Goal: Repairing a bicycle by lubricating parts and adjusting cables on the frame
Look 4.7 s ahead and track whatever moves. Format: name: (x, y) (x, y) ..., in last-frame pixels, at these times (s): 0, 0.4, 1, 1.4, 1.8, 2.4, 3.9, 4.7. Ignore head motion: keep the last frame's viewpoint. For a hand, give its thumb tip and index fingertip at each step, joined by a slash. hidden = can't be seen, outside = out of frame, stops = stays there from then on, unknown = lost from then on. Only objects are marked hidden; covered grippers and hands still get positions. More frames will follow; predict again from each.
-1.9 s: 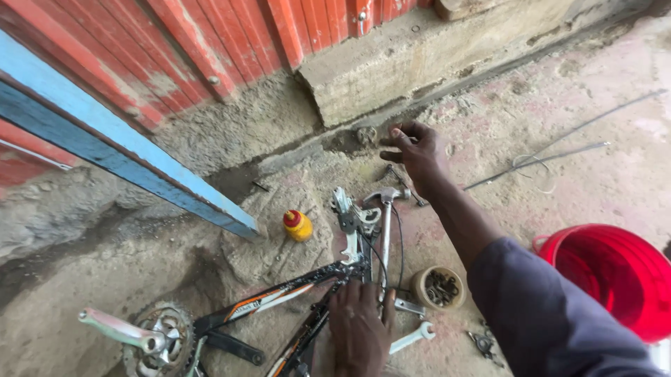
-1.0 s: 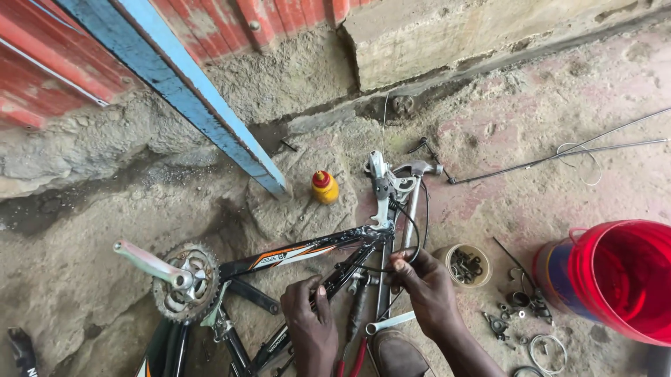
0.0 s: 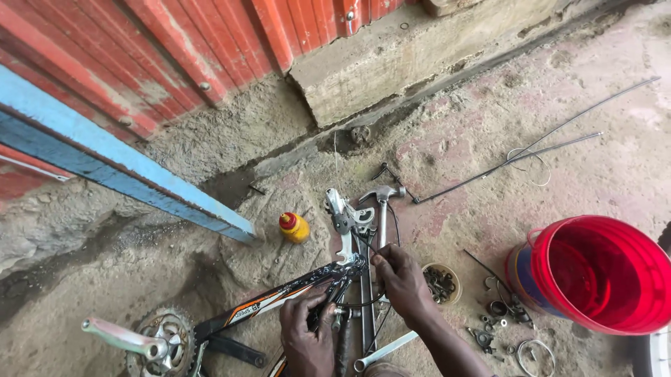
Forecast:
left hand: (332, 303)/(324, 299) (332, 304)/(326, 301) (331, 304)/(327, 296) (333, 302)/(327, 296) (333, 303)/(327, 297) (332, 303)/(328, 299) (332, 303)/(327, 299) (336, 183)/(336, 189)
right hand: (375, 258)/(375, 267) (400, 255)/(389, 255) (354, 200)/(353, 199) (353, 199)/(352, 202) (351, 202)/(352, 201) (351, 200)/(353, 203) (356, 198)/(351, 197) (349, 204)/(349, 203)

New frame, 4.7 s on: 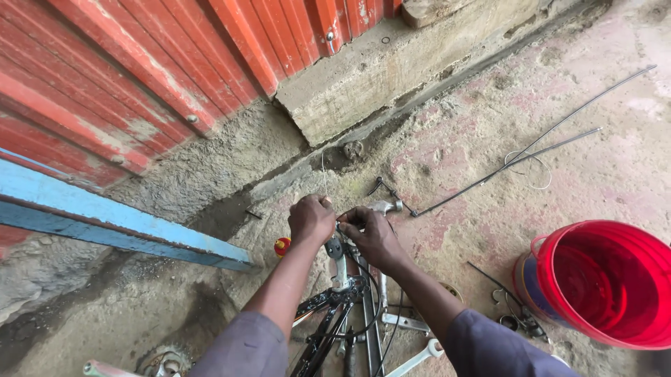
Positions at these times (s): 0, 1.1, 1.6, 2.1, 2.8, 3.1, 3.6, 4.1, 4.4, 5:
left hand: (328, 205)/(329, 211) (326, 189)/(340, 187) (316, 198)/(327, 197) (324, 198)/(333, 196) (326, 189)/(337, 190) (322, 187)/(336, 187) (321, 187)/(334, 186) (322, 193)/(333, 193) (323, 192)/(335, 190) (326, 188)/(336, 182)

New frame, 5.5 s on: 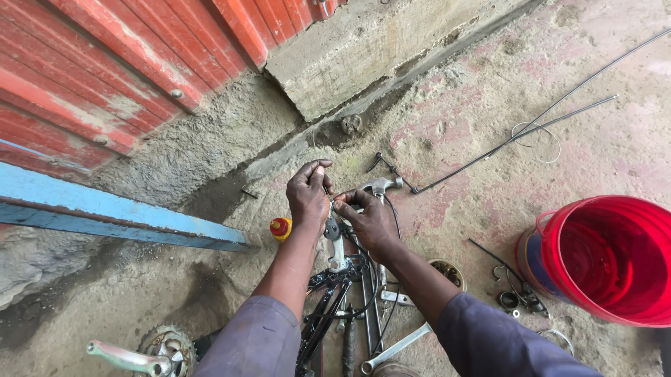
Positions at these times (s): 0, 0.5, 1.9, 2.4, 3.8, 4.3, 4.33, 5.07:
left hand: (320, 169)/(330, 162) (313, 171)/(328, 168) (310, 173)/(323, 168) (311, 171)/(324, 170) (326, 193)/(331, 196) (318, 195)/(321, 197) stops

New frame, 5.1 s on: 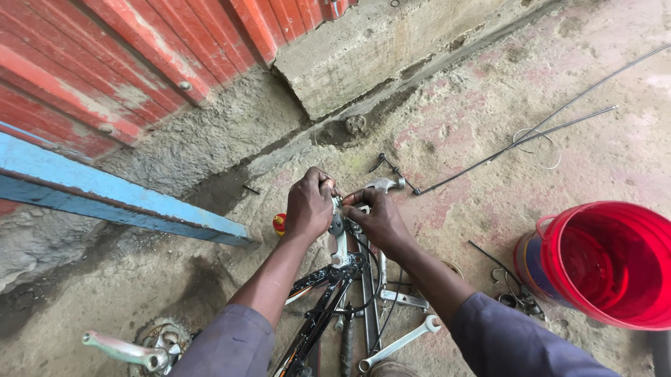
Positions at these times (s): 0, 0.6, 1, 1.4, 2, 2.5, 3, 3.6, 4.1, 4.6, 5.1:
right hand: (340, 211)/(343, 206) (339, 212)/(339, 209) (340, 200)/(344, 204) (338, 201)/(341, 205) (340, 201)/(341, 201) (338, 203)/(340, 203) (335, 199)/(340, 205) (340, 204)/(344, 202) (340, 206)/(346, 204) (343, 212)/(347, 208) (352, 223)/(342, 217)

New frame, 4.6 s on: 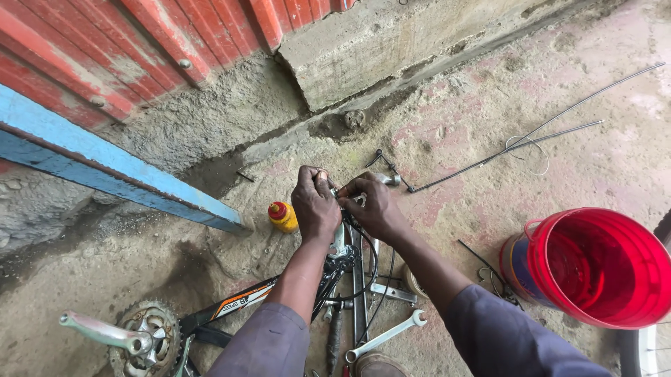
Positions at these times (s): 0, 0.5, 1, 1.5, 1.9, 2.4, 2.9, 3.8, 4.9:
gear cable with black housing: (376, 261) (377, 262) (375, 259) (372, 252) (373, 259) (376, 276) (386, 305) stops
silver rear derailleur: (341, 207) (341, 207) (343, 207) (346, 207) (347, 208) (350, 217) (362, 242) stops
small round tub of nuts and bolts: (414, 281) (414, 281) (414, 281) (414, 281) (414, 281) (439, 236) (444, 226) stops
handful of metal rings and black bike parts: (500, 289) (500, 289) (500, 289) (500, 289) (500, 289) (500, 289) (500, 289) (510, 311) (500, 302)
left hand: (319, 176)/(324, 180) (319, 176)/(325, 179) (317, 178)/(325, 181) (314, 176)/(319, 179) (315, 174)/(321, 177) (321, 191)/(325, 195) (332, 213)/(337, 216) stops
right hand: (341, 202)/(345, 199) (349, 214)/(339, 208) (341, 193)/(342, 192) (388, 277)/(385, 276) (406, 303)/(448, 269) (415, 246)/(452, 224) (479, 318)/(511, 299) (464, 344)/(472, 283) (487, 318)/(495, 308)

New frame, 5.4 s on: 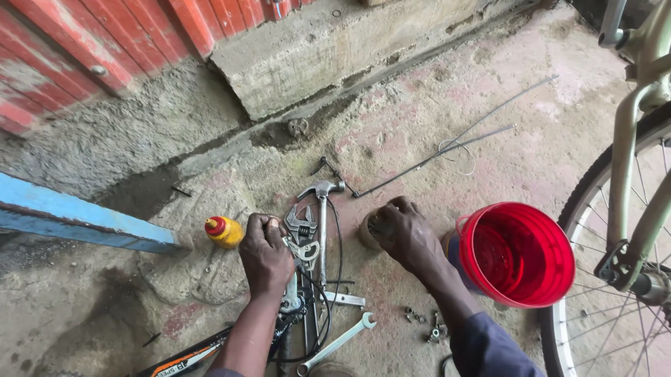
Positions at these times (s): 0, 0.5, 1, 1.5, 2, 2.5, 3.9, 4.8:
small dark metal clamp: (435, 332) (435, 332) (434, 321) (425, 279) (390, 229) (389, 229) hidden hidden
small metal ring fitting: hidden hidden hidden (438, 340) (438, 340) (437, 338) (393, 231) hidden
right hand: (382, 236)/(380, 217) (433, 310)/(430, 289) (426, 332)/(427, 316) (419, 290)/(420, 283) (391, 236)/(387, 216) (430, 359)/(427, 315) (395, 235)/(391, 216) (432, 304)/(432, 302)

